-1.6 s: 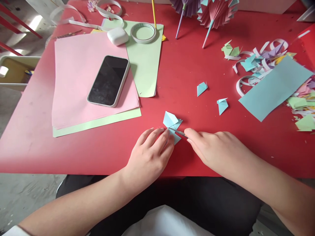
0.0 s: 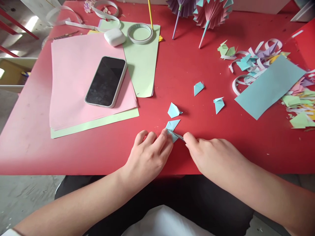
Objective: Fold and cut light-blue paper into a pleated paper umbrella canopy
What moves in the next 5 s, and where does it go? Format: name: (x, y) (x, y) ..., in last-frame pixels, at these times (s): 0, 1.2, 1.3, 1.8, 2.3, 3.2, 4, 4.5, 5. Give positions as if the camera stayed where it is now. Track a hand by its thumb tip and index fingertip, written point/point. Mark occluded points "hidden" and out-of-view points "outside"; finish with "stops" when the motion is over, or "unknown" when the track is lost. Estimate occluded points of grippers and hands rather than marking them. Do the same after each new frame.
orange utility knife: (183, 139) (191, 139) (187, 139) (188, 139) (186, 138) (182, 139) (189, 143) (193, 141) (189, 145)
small light-blue paper offcut: (173, 125) (173, 125) (173, 125) (173, 125) (168, 121) (174, 124) (178, 127) (188, 119) (188, 119)
left hand: (162, 144)/(170, 136) (170, 148)/(172, 138) (172, 149)/(172, 138) (162, 147)/(170, 138) (165, 147)/(170, 137) (168, 148)/(172, 137) (168, 146)/(172, 138) (164, 148)/(168, 138) (164, 147)/(169, 137)
right hand: (205, 147)/(195, 146) (199, 146)/(203, 149) (196, 146)/(200, 150) (196, 146)/(200, 149) (191, 144)/(195, 147) (197, 147)/(193, 148) (216, 156)/(201, 154) (199, 148)/(201, 149) (197, 151)/(200, 156)

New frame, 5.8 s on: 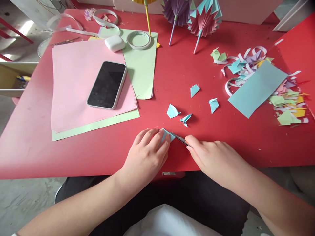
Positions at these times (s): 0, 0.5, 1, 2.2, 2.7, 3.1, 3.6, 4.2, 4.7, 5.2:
orange utility knife: (186, 142) (186, 143) (185, 141) (193, 149) (187, 118) hidden (181, 136) (180, 187) (191, 132) (191, 122)
pleated light-blue paper cone: (167, 136) (167, 135) (167, 136) (162, 146) (121, 140) (143, 111) (128, 125) (127, 132) (141, 121) (156, 136)
left hand: (165, 146)/(169, 136) (165, 146)/(170, 137) (165, 146)/(170, 137) (163, 167)/(164, 148) (123, 151)/(128, 142) (141, 118)/(158, 117) (128, 132)/(136, 109) (129, 130)/(140, 115) (146, 118)/(149, 110) (165, 130)/(163, 122)
right hand: (193, 148)/(197, 152) (206, 151)/(198, 152) (195, 148)/(196, 150) (187, 140)/(183, 143) (189, 107)/(181, 109) (202, 144)/(186, 103) (175, 149)/(165, 119) (173, 136)/(150, 150) (185, 111)/(174, 114) (171, 120)/(179, 114)

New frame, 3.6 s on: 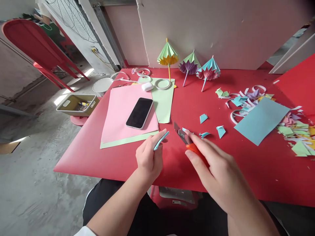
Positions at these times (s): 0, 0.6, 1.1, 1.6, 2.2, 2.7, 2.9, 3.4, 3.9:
orange utility knife: (192, 148) (191, 174) (199, 149) (199, 142) (198, 138) (207, 129) (209, 129) (260, 156) (260, 156)
pleated light-blue paper cone: (160, 140) (158, 145) (165, 139) (174, 151) (151, 131) (157, 132) (154, 131) (175, 119) (182, 139)
left hand: (159, 145)/(167, 132) (158, 144)/(167, 135) (169, 137)/(170, 132) (181, 146)/(179, 141) (155, 129)/(155, 119) (153, 123)/(164, 121) (150, 121)/(161, 120) (192, 125)/(189, 114) (194, 145)/(191, 143)
right hand: (189, 156)/(182, 138) (187, 148)/(172, 158) (194, 134)/(187, 136) (186, 140)/(191, 136) (190, 131)/(192, 128) (203, 128)/(204, 126) (205, 130)/(208, 124) (173, 145)/(172, 151) (197, 145)/(196, 127)

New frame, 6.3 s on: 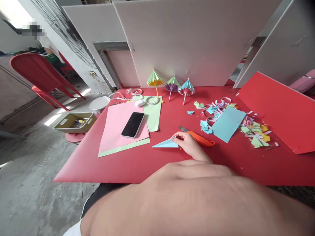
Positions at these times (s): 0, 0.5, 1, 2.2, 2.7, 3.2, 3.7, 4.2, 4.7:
pleated light-blue paper cone: (167, 144) (166, 145) (171, 140) (166, 148) (166, 152) (165, 152) (169, 142) (176, 138) (172, 142)
right hand: (173, 139)/(172, 140) (173, 139)/(172, 141) (176, 135)/(176, 137) (170, 139)/(171, 141) (182, 130)/(179, 133) (185, 130)/(184, 133) (175, 133)/(175, 139) (182, 127)/(182, 134) (177, 138)/(176, 137)

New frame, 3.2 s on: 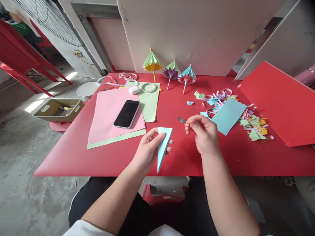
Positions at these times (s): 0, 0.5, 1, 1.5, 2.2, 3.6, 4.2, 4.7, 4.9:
pleated light-blue paper cone: (163, 144) (168, 134) (175, 129) (171, 134) (169, 132) (166, 133) (175, 126) (168, 124) (170, 124)
left hand: (166, 133)/(165, 135) (167, 132)/(166, 125) (174, 141)/(168, 125) (174, 145)/(178, 139) (170, 140)/(164, 132) (174, 142)/(172, 131) (169, 137)/(161, 128) (164, 134)/(161, 131) (165, 136)/(163, 131)
right hand: (188, 121)/(186, 124) (176, 124)/(175, 130) (183, 118)/(182, 125) (178, 130)/(177, 129) (163, 149)/(164, 117) (163, 146)/(163, 120) (170, 130)/(171, 125) (174, 131)/(176, 118) (170, 134)/(173, 126)

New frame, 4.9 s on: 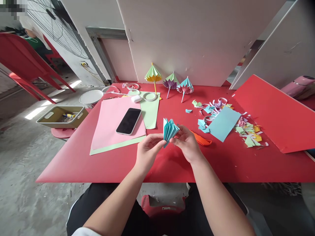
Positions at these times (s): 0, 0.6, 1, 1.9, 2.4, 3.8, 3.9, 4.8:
pleated light-blue paper cone: (170, 131) (166, 131) (166, 133) (167, 133) (168, 135) (168, 145) stops
left hand: (165, 142)/(164, 138) (164, 142)/(165, 134) (162, 141)/(164, 136) (163, 142)/(164, 138) (167, 145)/(165, 140) (166, 142)/(167, 141) (165, 141)/(165, 141) (168, 144)/(166, 148)
right hand: (170, 140)/(173, 133) (170, 140)/(172, 127) (170, 139)/(170, 132) (170, 139)/(170, 131) (167, 140)/(167, 138) (168, 142)/(168, 141) (167, 142)/(168, 142) (170, 138)/(170, 139)

